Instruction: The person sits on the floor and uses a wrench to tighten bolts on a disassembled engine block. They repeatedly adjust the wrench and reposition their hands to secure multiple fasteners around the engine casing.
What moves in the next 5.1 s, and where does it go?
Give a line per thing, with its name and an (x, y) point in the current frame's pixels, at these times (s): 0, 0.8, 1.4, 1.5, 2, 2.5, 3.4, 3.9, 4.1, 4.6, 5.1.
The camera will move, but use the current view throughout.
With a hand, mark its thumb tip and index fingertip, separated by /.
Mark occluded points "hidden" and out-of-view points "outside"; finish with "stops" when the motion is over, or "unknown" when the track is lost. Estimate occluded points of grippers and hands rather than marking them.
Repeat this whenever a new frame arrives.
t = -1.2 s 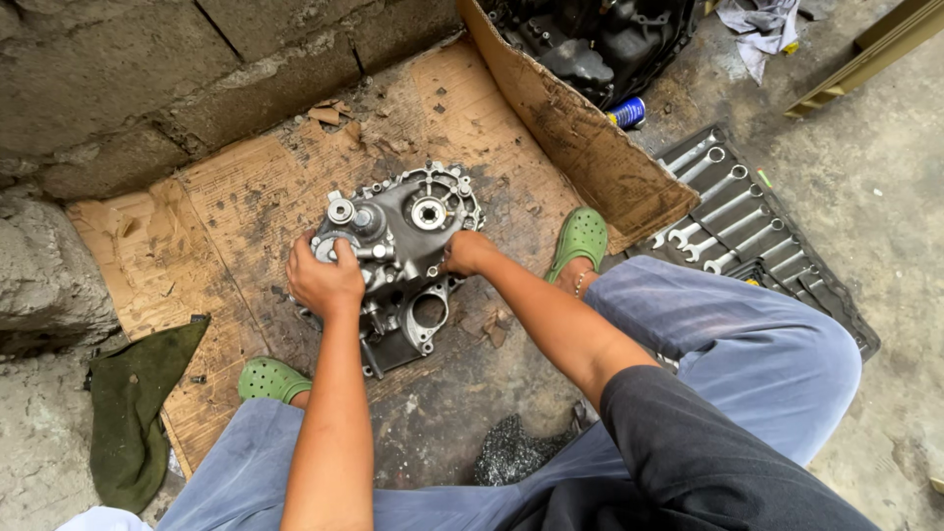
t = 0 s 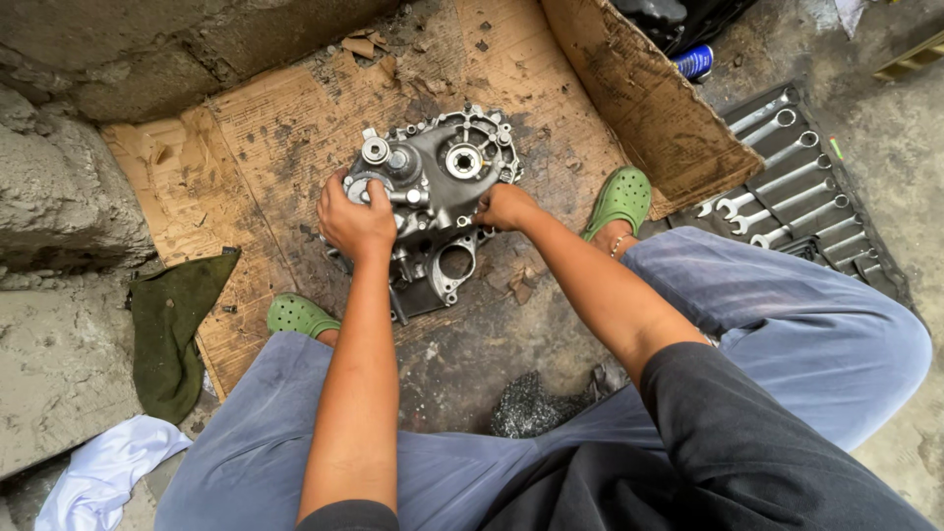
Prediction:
silver combination wrench: hidden (447, 254) (449, 256) (449, 256) (450, 257) (485, 220) (489, 239) (479, 252) (489, 232) (498, 241) (465, 248)
right hand: (467, 224)/(480, 220) (457, 217)/(446, 223) (470, 224)/(480, 222) (470, 223)/(480, 222) (455, 222)/(446, 229) (470, 225)/(484, 224) (456, 223)/(472, 234) (463, 210)/(465, 219) (470, 223)/(484, 229) (458, 224)/(468, 234) (464, 214)/(461, 226)

